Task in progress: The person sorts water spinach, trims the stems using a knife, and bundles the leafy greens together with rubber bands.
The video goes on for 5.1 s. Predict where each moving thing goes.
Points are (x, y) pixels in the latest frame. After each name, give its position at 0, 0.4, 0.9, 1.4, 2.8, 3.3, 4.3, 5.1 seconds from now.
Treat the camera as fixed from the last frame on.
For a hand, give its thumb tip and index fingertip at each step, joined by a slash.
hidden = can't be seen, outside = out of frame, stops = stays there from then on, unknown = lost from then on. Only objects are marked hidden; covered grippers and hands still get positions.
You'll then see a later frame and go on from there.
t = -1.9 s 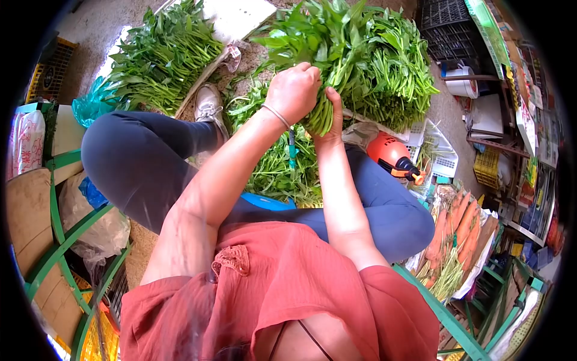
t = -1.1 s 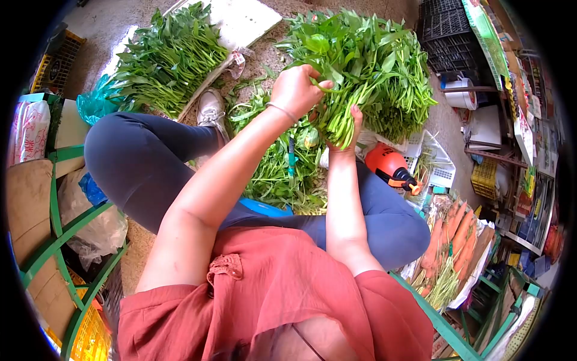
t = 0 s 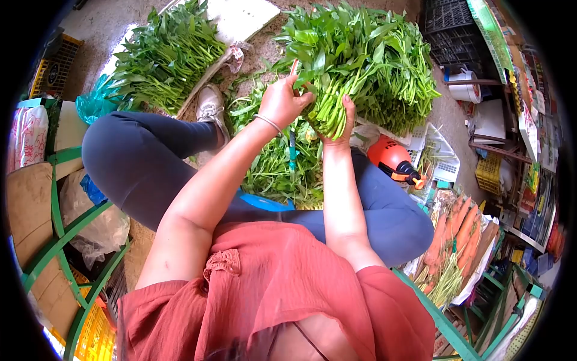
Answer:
thick bunch of water spinach: (334, 74) (332, 74) (331, 72) (314, 72) (259, 10) (205, 18) hidden hidden
single water spinach stalk: hidden hidden hidden hidden hidden hidden (244, 75) (339, 52)
left hand: (309, 96)/(305, 85) (287, 85)/(282, 85) (279, 83)/(276, 84) (289, 86)/(282, 86) (204, 117)/(232, 79) (195, 42)/(221, 27) (218, 90)/(259, 44) (324, 152)/(333, 135)
right hand: (346, 94)/(329, 85) (342, 95)/(324, 84) (348, 96)/(321, 83) (334, 97)/(302, 89) (257, 35)/(268, 30) (212, 36)/(227, 17) (242, 79)/(246, 76) (366, 59)/(363, 55)

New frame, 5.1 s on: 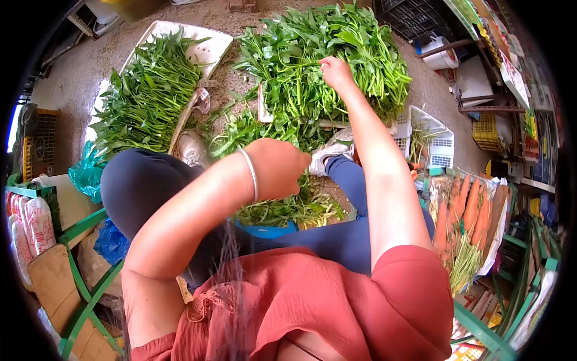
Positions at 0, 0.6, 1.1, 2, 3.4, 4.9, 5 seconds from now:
small knife with teal handle: (279, 177) (279, 177) (279, 177) (279, 178) (366, 128) hidden hidden
single water spinach stalk: (296, 65) (295, 49) hidden hidden hidden hidden hidden
left hand: (292, 187)/(298, 166) (244, 147)/(251, 130) (268, 149)/(272, 132) (255, 120)/(265, 92) (278, 98)/(286, 80) (283, 107)/(286, 93) (292, 87)/(287, 82)
right hand: (325, 64)/(321, 61) (317, 64)/(316, 56) (334, 55)/(335, 48) (290, 190)/(293, 185) (364, 126)/(368, 129) (321, 77)/(334, 59) (336, 76)/(345, 63)

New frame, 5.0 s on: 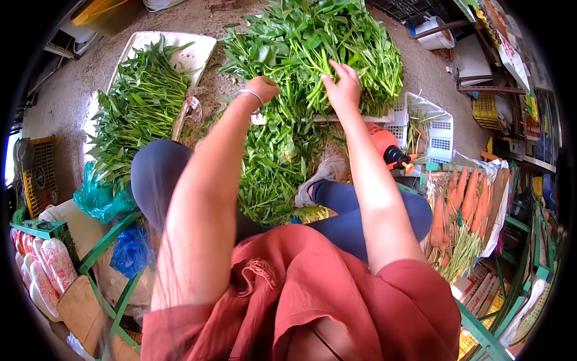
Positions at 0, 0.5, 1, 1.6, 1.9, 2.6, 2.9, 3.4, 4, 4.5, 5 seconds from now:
loose bunch of water spinach: hidden (295, 48) (267, 61) (265, 62) (273, 53) (290, 63) (262, 52) (275, 57) (285, 62) (294, 60) (264, 36)
left hand: (280, 92)/(275, 86) (306, 63)/(306, 68) (295, 84)/(286, 75) (282, 82)/(286, 83) (291, 74)/(292, 70) (303, 83)/(302, 89) (280, 65)/(277, 69) (293, 73)/(292, 74) (300, 89)/(301, 83) (303, 86)/(304, 83) (268, 65)/(274, 67)
right hand: (325, 76)/(334, 62) (337, 68)/(349, 68) (318, 81)/(319, 82) (321, 89)/(322, 95) (341, 76)/(348, 75) (311, 98)/(311, 100) (298, 115)/(307, 133) (293, 103)/(295, 103) (300, 102)/(298, 109) (303, 122)/(310, 113) (312, 87)/(312, 76)

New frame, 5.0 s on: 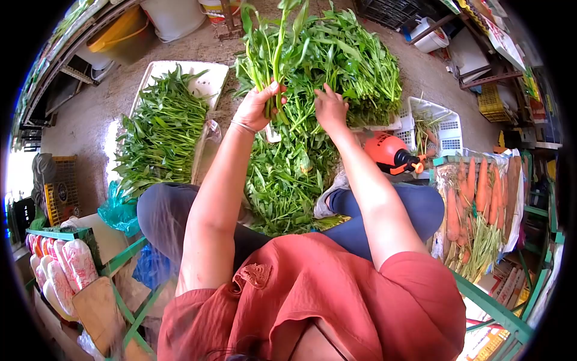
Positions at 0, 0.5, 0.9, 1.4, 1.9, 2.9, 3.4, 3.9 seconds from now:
loose bunch of water spinach: (269, 59) (265, 84) (262, 101) (256, 101) (263, 108) (272, 99) (274, 101) (262, 93)
left hand: (274, 83)/(280, 85) (276, 114)/(275, 112) (281, 127)/(276, 123) (278, 123)/(272, 121) (281, 131)/(277, 127) (290, 121)/(285, 119) (290, 124)/(287, 121) (278, 110)/(278, 109)
right hand: (318, 101)/(317, 91) (291, 96)/(289, 98) (292, 167)/(299, 173) (290, 202)/(297, 195) (285, 113)/(290, 117) (287, 139)/(289, 138) (295, 112)/(295, 117) (283, 180)/(291, 181)

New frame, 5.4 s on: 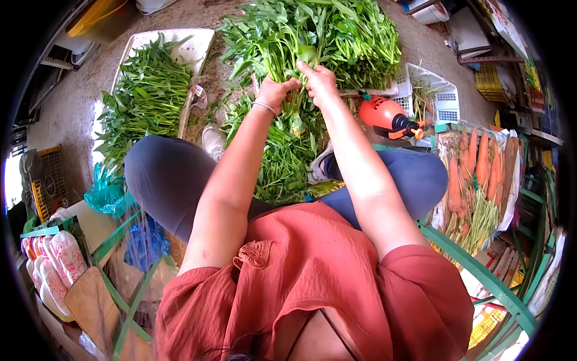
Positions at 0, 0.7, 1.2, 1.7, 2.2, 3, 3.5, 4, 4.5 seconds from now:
loose bunch of water spinach: (278, 56) (261, 49) (264, 52) (269, 56) (267, 59) (236, 53) (255, 52) (263, 53) (255, 52)
left hand: (298, 82)/(296, 74) (278, 61)/(278, 60) (278, 65)/(280, 63) (285, 78)/(284, 73) (284, 86)/(279, 79) (263, 72)/(266, 69) (278, 69)/(281, 70) (283, 74)/(286, 75) (272, 68)/(274, 75)
right hand: (297, 64)/(304, 72) (288, 129)/(294, 129) (297, 91)/(292, 91) (290, 95)/(294, 97) (290, 72)/(294, 75) (303, 79)/(314, 82) (330, 71)/(323, 71) (312, 85)/(313, 84) (307, 68)/(312, 62)

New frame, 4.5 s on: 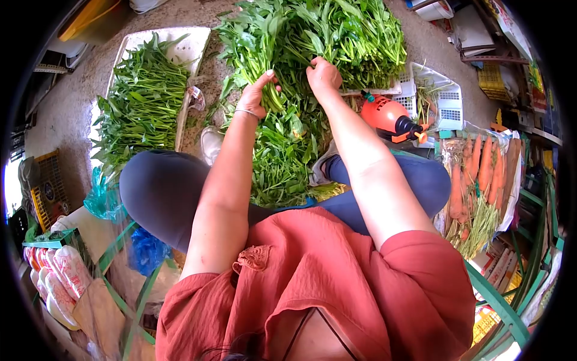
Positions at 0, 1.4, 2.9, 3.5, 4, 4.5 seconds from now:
loose bunch of water spinach: (253, 54) (254, 60) (256, 63) (240, 64) (243, 62) (263, 59)
left hand: (272, 71)/(274, 78) (275, 75)/(277, 76) (273, 84)/(275, 86) (257, 74)/(259, 74) (262, 72)/(268, 72) (281, 76)/(288, 75)
right hand: (309, 69)/(314, 62) (320, 69)/(328, 67) (285, 79)/(284, 84) (323, 61)/(325, 53) (317, 54)/(310, 56) (294, 85)/(291, 85)

